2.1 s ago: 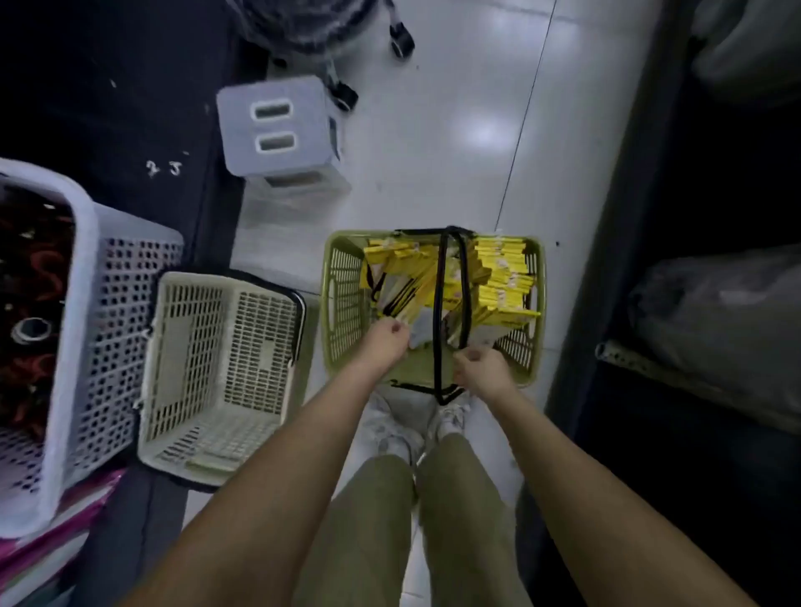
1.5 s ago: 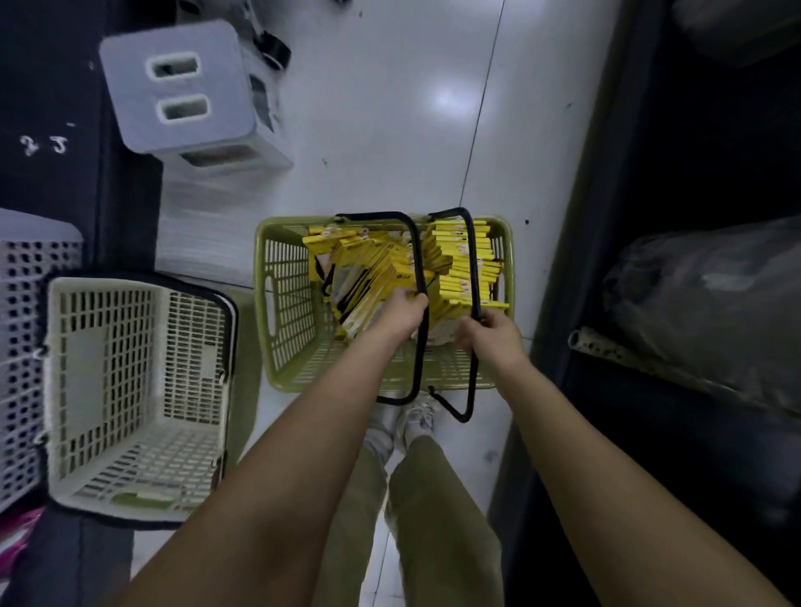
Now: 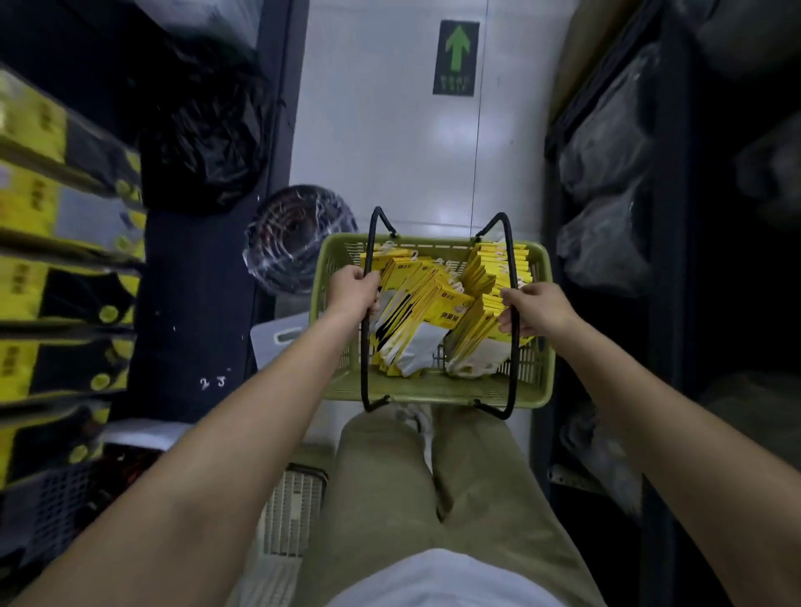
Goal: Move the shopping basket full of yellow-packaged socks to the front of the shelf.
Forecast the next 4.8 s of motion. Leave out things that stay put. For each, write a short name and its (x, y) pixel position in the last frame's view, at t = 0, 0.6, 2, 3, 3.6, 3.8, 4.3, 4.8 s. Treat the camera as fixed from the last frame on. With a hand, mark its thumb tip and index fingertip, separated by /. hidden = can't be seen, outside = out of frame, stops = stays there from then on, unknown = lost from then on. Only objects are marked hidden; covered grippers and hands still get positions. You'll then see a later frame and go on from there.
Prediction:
green shopping basket: (432, 320) (465, 11) outside outside outside outside outside outside
left hand: (373, 268)/(374, 276) outside outside outside outside outside outside outside
right hand: (502, 282)/(502, 295) outside outside outside outside outside outside outside

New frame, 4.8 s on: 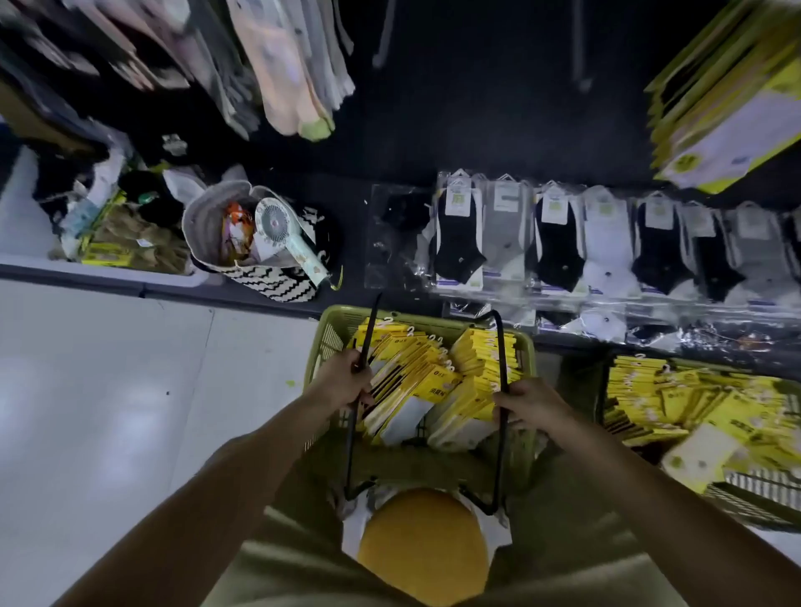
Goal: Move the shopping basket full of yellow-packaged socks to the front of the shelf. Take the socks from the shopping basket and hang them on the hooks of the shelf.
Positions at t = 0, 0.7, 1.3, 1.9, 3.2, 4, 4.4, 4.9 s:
yellow pack of pale grey socks: hidden hidden hidden hidden (432, 409) (424, 404) (424, 404) (413, 390)
left hand: (371, 368)/(368, 371) (413, 376)/(411, 383) (324, 375)/(321, 356) (402, 390)/(397, 368) (466, 376)/(466, 350) (433, 384)/(429, 363) (429, 389)/(419, 370) (413, 366)/(410, 355)
right hand: (491, 396)/(493, 402) (456, 397)/(461, 398) (524, 407)/(530, 394) (504, 388)/(517, 387) (509, 363)/(517, 356) (431, 390)/(434, 385) (424, 396)/(435, 385) (418, 365)/(430, 356)

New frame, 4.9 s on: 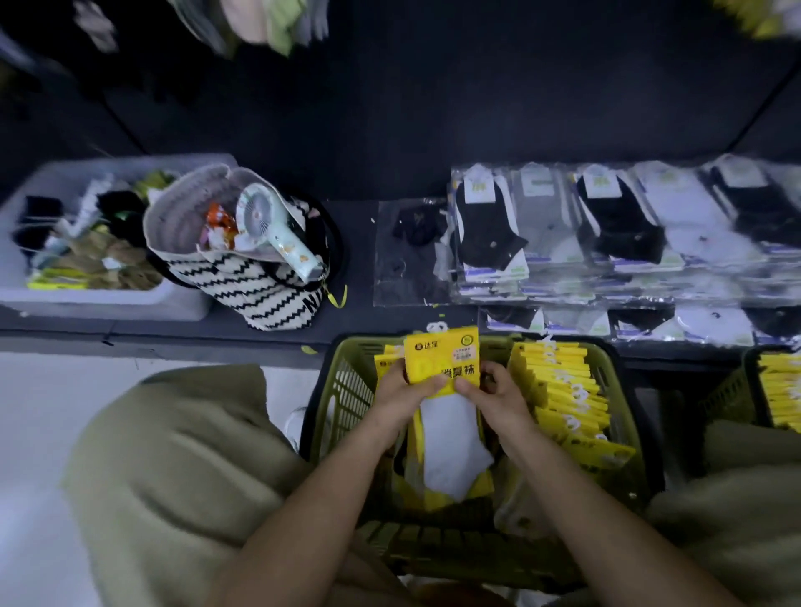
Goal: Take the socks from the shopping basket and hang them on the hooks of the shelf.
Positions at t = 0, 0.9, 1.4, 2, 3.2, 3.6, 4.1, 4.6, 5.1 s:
yellow pack of pale grey socks: (448, 415) (401, 236) (380, 134) outside outside outside hidden hidden hidden
yellow pack of black socks: hidden hidden hidden (256, 45) (383, 53) (374, 48) outside outside outside
yellow pack of white butterfly socks: hidden hidden hidden hidden hidden hidden (287, 47) (227, 44) (343, 14)
left hand: (444, 379)/(437, 362) (401, 163)/(379, 137) (326, 18)/(358, 37) outside outside outside outside outside outside
right hand: (451, 380)/(468, 368) (425, 58)/(439, 61) outside outside outside outside outside outside outside

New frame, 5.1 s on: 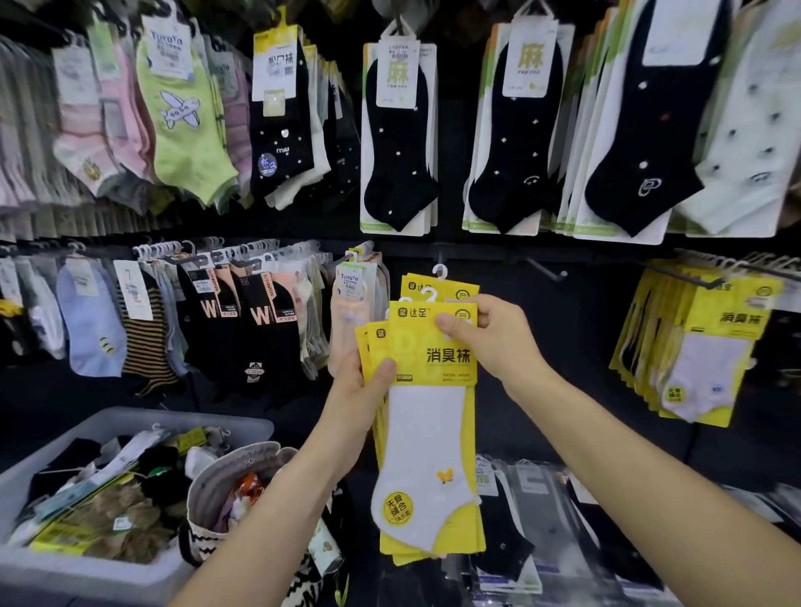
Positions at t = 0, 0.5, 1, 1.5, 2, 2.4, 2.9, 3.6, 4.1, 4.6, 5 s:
yellow pack of white butterfly socks: (431, 428) (456, 380) (438, 358) (441, 288) hidden hidden hidden hidden hidden hidden hidden
yellow pack of white butterfly socks: hidden (372, 420) (369, 415) (437, 415) (443, 380) (439, 361) (441, 298) hidden hidden hidden hidden
yellow pack of cream socks: hidden hidden hidden (380, 434) (364, 419) (359, 414) (406, 421) (436, 381) (434, 289) hidden hidden
yellow pack of black socks: hidden hidden hidden hidden hidden hidden hidden (359, 417) (425, 413) (434, 370) (434, 368)
left hand: (396, 359)/(401, 345) (341, 350)/(345, 346) (342, 344)/(345, 338) (370, 346)/(381, 338) (336, 342)/(343, 338) (342, 335)/(344, 334) (399, 344)/(399, 341) (339, 339)/(345, 335) (416, 325)/(426, 323) (413, 313)/(395, 300) (431, 299)/(428, 283)
right hand: (439, 314)/(444, 314) (473, 281)/(468, 286) (458, 288)/(471, 284) (460, 310)/(459, 309) (463, 285)/(463, 288) (468, 291)/(481, 286) (441, 304)/(441, 314) (448, 264)/(444, 278) (452, 292)/(449, 301) (449, 275)/(459, 271) (446, 306)/(454, 287)

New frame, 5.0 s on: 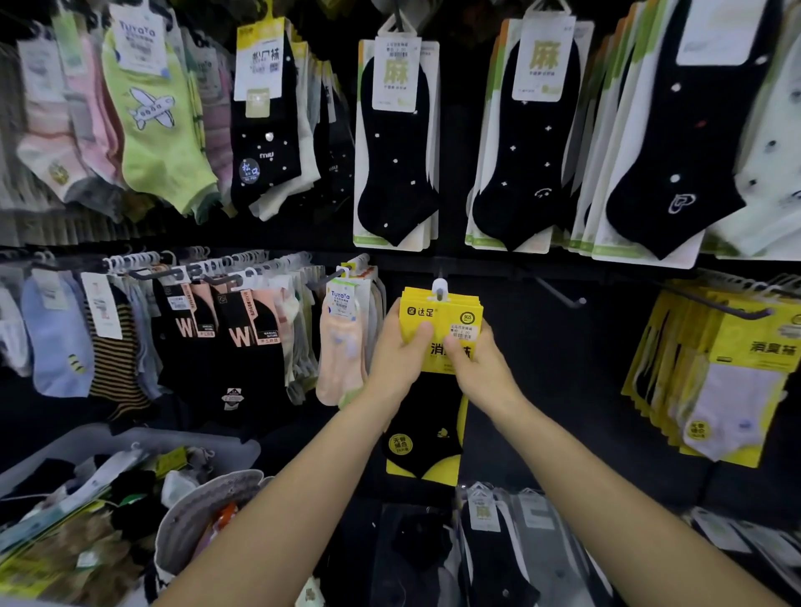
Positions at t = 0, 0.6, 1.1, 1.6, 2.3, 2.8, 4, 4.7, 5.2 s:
yellow pack of black socks: (432, 388) (428, 359) (428, 359) (428, 359) (428, 359) (428, 359) (428, 359) hidden hidden
yellow pack of black socks: hidden hidden outside outside outside outside outside (430, 424) (391, 362)
yellow pack of black socks: hidden hidden hidden hidden hidden hidden hidden (354, 432) (378, 476)
bunch of yellow sock packs: hidden hidden outside outside outside outside (399, 529) (347, 403) (360, 435)
left hand: (429, 322)/(426, 304) (405, 557)/(371, 521) outside outside outside outside (423, 468)/(417, 437) (353, 344)/(341, 340) (375, 381)/(359, 355)
right hand: (445, 331)/(455, 309) (474, 586)/(488, 549) outside outside outside outside (478, 453)/(473, 447) (463, 319)/(458, 332) (392, 359)/(414, 360)

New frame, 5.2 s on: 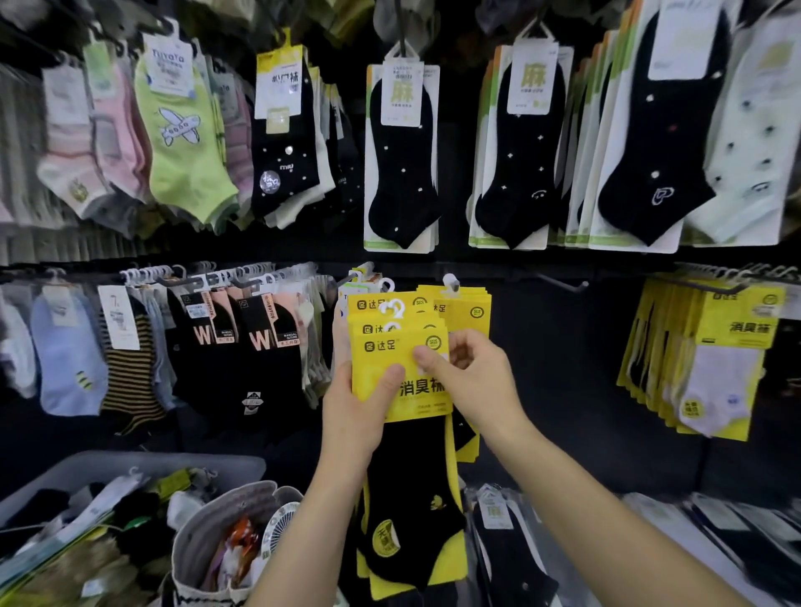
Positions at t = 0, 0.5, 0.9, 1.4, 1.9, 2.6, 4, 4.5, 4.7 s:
yellow pack of black socks: (411, 457) (434, 444) (428, 442) (444, 429) (452, 380) (463, 307) hidden hidden hidden
yellow pack of black socks: hidden hidden hidden (380, 437) (367, 444) (411, 452) (462, 306) (462, 306) hidden
yellow pack of lilac socks: hidden hidden hidden hidden hidden hidden (421, 457) (433, 446) (449, 421)
bunch of yellow sock packs: (390, 419) (389, 424) (388, 422) (374, 416) (364, 420) (383, 431) (389, 431) stops
left hand: (403, 366)/(383, 346) (408, 375)/(396, 358) (405, 375)/(393, 360) (379, 368)/(369, 350) (366, 372)/(354, 361) (389, 371)/(390, 354) (396, 369)/(409, 364) (401, 372)/(412, 360) (382, 369)/(388, 357)
right hand: (417, 345)/(435, 348) (451, 322)/(452, 325) (445, 321)/(452, 336) (472, 299)/(470, 303) (457, 276)/(457, 276) (424, 338)/(438, 331) (432, 341)/(453, 329) (448, 321)/(448, 325) (468, 297)/(465, 301)

